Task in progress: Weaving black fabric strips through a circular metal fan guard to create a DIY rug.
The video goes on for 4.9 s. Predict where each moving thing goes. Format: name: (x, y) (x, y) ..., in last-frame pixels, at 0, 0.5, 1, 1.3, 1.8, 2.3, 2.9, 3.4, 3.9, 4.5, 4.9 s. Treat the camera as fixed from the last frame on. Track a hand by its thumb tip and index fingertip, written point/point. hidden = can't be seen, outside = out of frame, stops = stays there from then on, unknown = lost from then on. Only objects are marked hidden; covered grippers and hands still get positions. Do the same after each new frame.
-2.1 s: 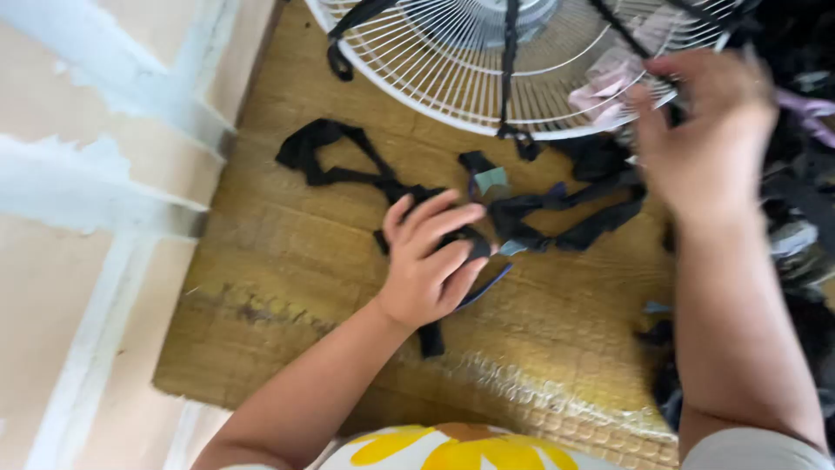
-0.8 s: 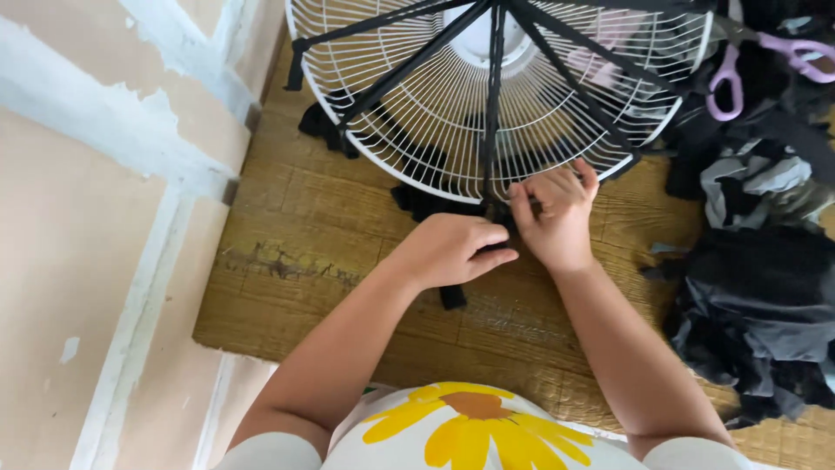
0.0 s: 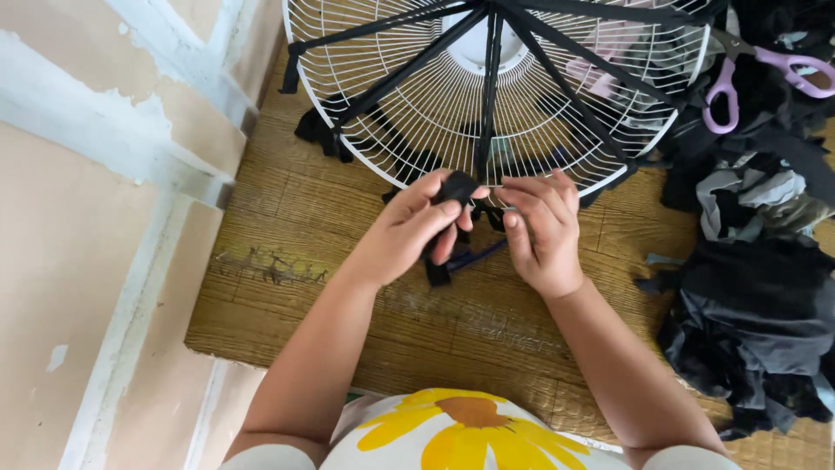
long black fabric strip: (451, 209) (472, 248) (477, 245) (487, 233) (459, 252) (456, 132) (430, 208) (489, 261) (451, 157) (480, 251) (441, 209)
left hand: (455, 206)/(478, 196) (462, 259)/(474, 253) (343, 164)/(357, 165) (465, 215)/(471, 174) (228, 127)/(247, 142) (175, 149)/(196, 129) (119, 191)/(156, 183) (496, 328)/(523, 236) (244, 165)/(266, 185) (495, 285)/(492, 191) (287, 149)/(310, 159)
right hand: (506, 208)/(501, 191) (482, 253)/(472, 234) (646, 192)/(642, 190) (524, 233)/(512, 228) (697, 180)/(680, 222) (746, 170)/(737, 159) (710, 178)/(695, 182) (533, 321)/(509, 320) (662, 163)/(653, 144) (487, 255)/(470, 244) (561, 235)/(558, 241)

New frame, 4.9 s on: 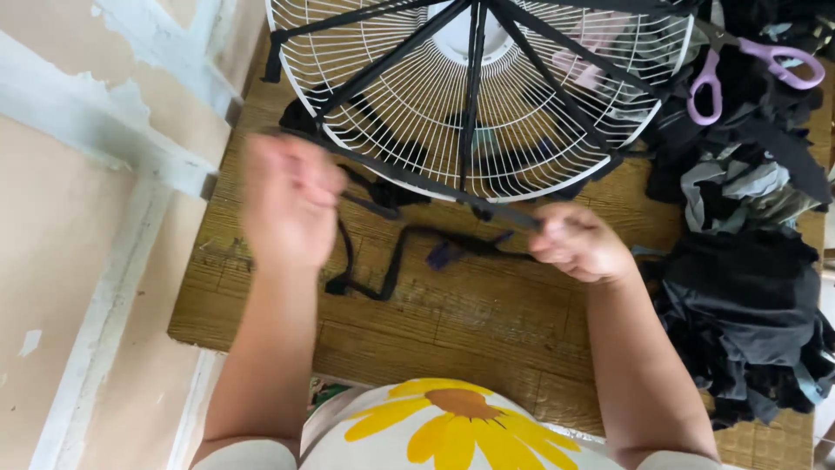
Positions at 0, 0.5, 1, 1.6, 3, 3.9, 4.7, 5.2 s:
long black fabric strip: (424, 209) (435, 225) (449, 266) (410, 181) (423, 261) (416, 240) (405, 230) (416, 226)
left hand: (264, 150)/(287, 161) (377, 168)/(373, 141) (334, 181)/(318, 170) (220, 150)/(241, 138) (409, 213)/(423, 203) (399, 226)/(403, 204) (393, 227)/(394, 229) (394, 227)/(393, 227)
right hand: (548, 233)/(545, 239) (546, 207)/(529, 206) (618, 185)/(602, 214) (622, 182)/(596, 211) (465, 217)/(447, 201) (426, 231)/(419, 214) (429, 215)/(429, 196) (434, 233)/(425, 221)

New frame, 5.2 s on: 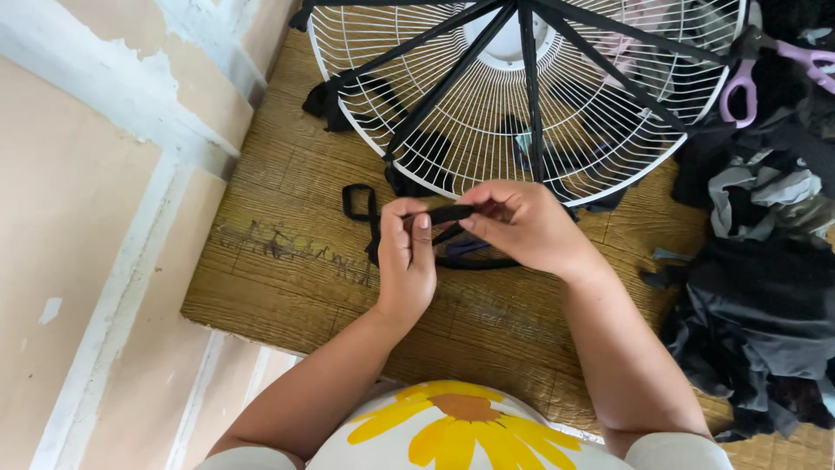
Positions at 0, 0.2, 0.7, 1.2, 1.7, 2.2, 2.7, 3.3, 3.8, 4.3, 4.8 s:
long black fabric strip: (446, 215) (447, 229) (452, 225) (467, 232) (464, 253) (465, 244) (474, 207) (467, 217) (460, 213) (458, 208) (454, 206)
left hand: (423, 215)/(421, 215) (461, 229)/(457, 207) (465, 222)/(463, 207) (467, 219)/(471, 216) (460, 209)/(462, 211) (464, 210)/(468, 213) (452, 214)/(457, 227) (469, 229)/(465, 205) (456, 219)/(458, 209) (448, 215)/(446, 213) (456, 216)/(455, 214)
right hand: (465, 223)/(456, 210) (473, 218)/(461, 200) (499, 211)/(502, 194) (515, 210)/(513, 125) (511, 216)/(497, 135) (477, 200)/(479, 192) (504, 155)/(506, 158) (477, 233)/(480, 229) (482, 217)/(459, 196) (476, 220)/(454, 192) (468, 217)/(461, 197)

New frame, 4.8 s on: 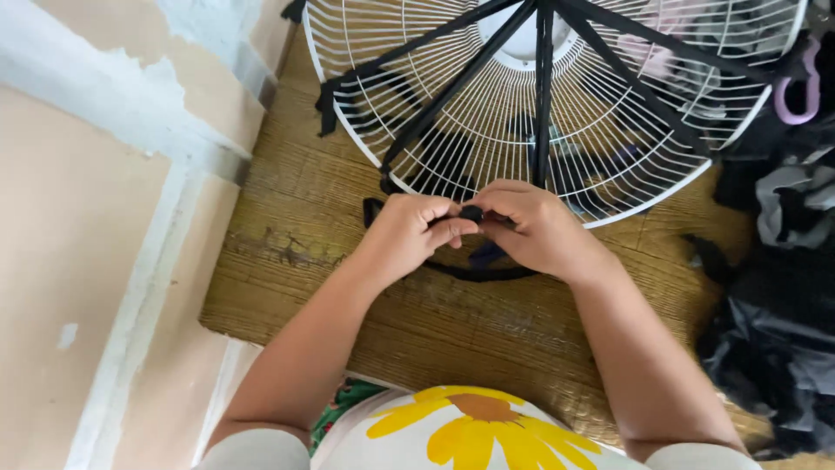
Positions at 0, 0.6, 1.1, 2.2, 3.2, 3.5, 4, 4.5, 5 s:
long black fabric strip: (470, 217) (462, 215) (458, 210) (460, 217) (451, 217) (457, 219) (452, 226) (468, 214) (472, 222)
left hand: (472, 227)/(471, 224) (467, 222)/(460, 220) (466, 216)/(457, 220) (458, 217)/(448, 197) (464, 217)/(455, 211) (471, 222)/(469, 195) (462, 220)/(457, 204) (456, 228)/(456, 221) (465, 261)/(434, 261)
right hand: (484, 228)/(476, 208) (480, 232)/(468, 208) (474, 226)/(475, 214) (478, 223)/(483, 215) (479, 209)/(485, 201) (480, 200)/(486, 192) (489, 188)/(495, 181) (471, 214)/(477, 204) (493, 179)/(505, 182)

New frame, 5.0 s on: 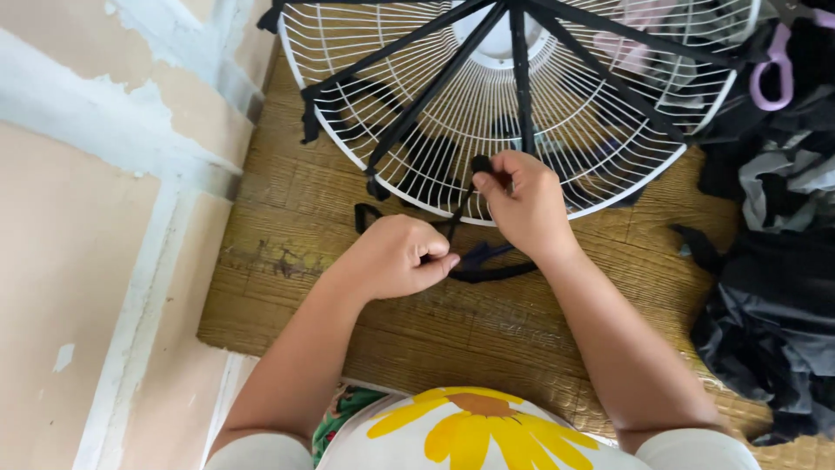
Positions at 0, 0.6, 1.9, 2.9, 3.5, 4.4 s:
white round wire fan guard: (513, 55) (513, 55) (516, 42) (534, 29) (516, 29) (492, 33)
long black fabric strip: (457, 222) (415, 213) (445, 162) (457, 81) (401, 56) (466, 98)
left hand: (453, 260)/(422, 263) (404, 222)/(417, 223) (388, 174)/(409, 180) (410, 116)/(422, 138) (357, 102)/(378, 114) (470, 156)/(474, 148)
right hand: (474, 178)/(487, 180) (462, 222)/(451, 188) (551, 191)/(536, 177) (477, 195)/(457, 147) (618, 150)/(587, 147) (610, 117)/(609, 93)

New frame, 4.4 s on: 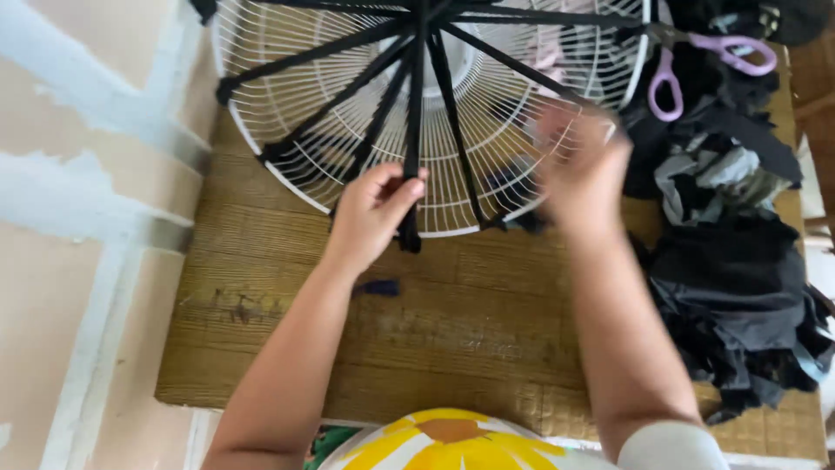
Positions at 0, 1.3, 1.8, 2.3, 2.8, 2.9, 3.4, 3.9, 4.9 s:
long black fabric strip: (414, 131) (392, 127) (372, 133) (386, 139) (408, 138) (408, 138) (413, 138) (406, 137) (429, 127)
scissors with lilac handles: (685, 52) (485, 225) (475, 252) (477, 257) (464, 254) (462, 254) (462, 253) (467, 282) (463, 252)
left hand: (422, 184)/(427, 176) (402, 164)/(397, 166) (366, 150)/(373, 148) (382, 156)/(389, 156) (410, 171)/(412, 172) (410, 169)/(412, 172) (418, 175)/(418, 174) (410, 170)/(410, 171) (425, 182)/(419, 187)
right hand: (549, 140)/(545, 119) (492, 262)/(485, 241) (497, 296)/(492, 275) (498, 302)/(487, 272) (485, 297)/(470, 273) (481, 298)/(469, 274) (478, 292)/(475, 280) (493, 308)/(483, 285) (439, 148)/(427, 144)

